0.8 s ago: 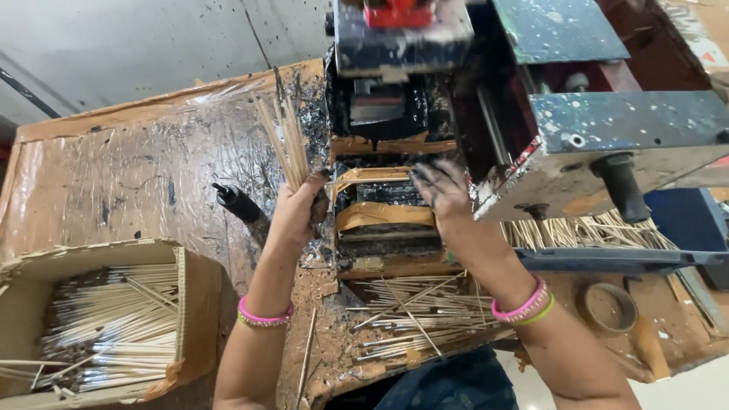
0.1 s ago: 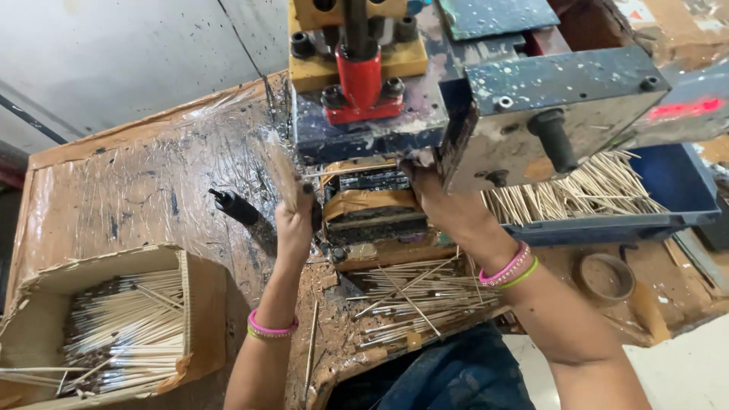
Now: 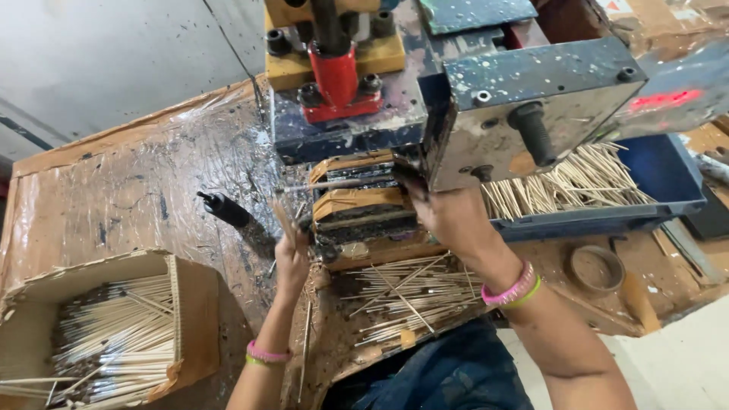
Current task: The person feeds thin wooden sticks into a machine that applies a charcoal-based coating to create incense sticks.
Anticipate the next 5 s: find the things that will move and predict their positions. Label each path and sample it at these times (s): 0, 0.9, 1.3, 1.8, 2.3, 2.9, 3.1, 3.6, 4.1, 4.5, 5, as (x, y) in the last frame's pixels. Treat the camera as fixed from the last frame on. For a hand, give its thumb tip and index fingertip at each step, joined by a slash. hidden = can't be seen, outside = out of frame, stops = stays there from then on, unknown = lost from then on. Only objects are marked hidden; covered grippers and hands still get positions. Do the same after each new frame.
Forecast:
bundle of thin wooden sticks: (285, 223) (250, 172) (265, 150) (261, 196) (334, 268) (262, 146) (270, 147) (263, 148) (281, 265) (271, 185) (284, 136)
thin wooden stick: hidden hidden hidden hidden hidden hidden hidden hidden (342, 247) (351, 206) (349, 183)
left hand: (298, 229)/(308, 228) (289, 195)/(287, 212) (301, 171)/(302, 188) (285, 202)/(299, 213) (316, 284)/(320, 284) (295, 166)/(299, 180) (301, 167)/(301, 183) (290, 171)/(298, 188) (308, 271)/(315, 276) (297, 213)/(302, 223) (316, 164)/(314, 179)
right hand: (420, 186)/(417, 180) (407, 193)/(386, 176) (421, 192)/(407, 172) (419, 183)/(417, 175) (446, 248)/(443, 223) (406, 175)/(383, 155) (414, 192)/(401, 169) (408, 169)/(415, 160) (477, 227)/(473, 212) (417, 209)/(401, 195) (422, 189)/(417, 178)

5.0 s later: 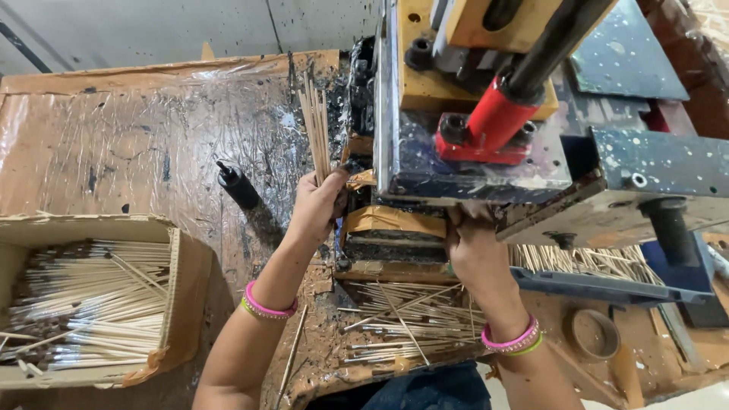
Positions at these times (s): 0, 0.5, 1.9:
bundle of thin wooden sticks: (317, 134) (302, 177) (300, 140)
thin wooden stick: (383, 204) (388, 180) hidden
left hand: (343, 172)/(337, 187) (321, 197)/(328, 209) (324, 169)/(326, 184)
right hand: (452, 224)/(448, 211) (456, 199)/(462, 201) (449, 223)/(448, 211)

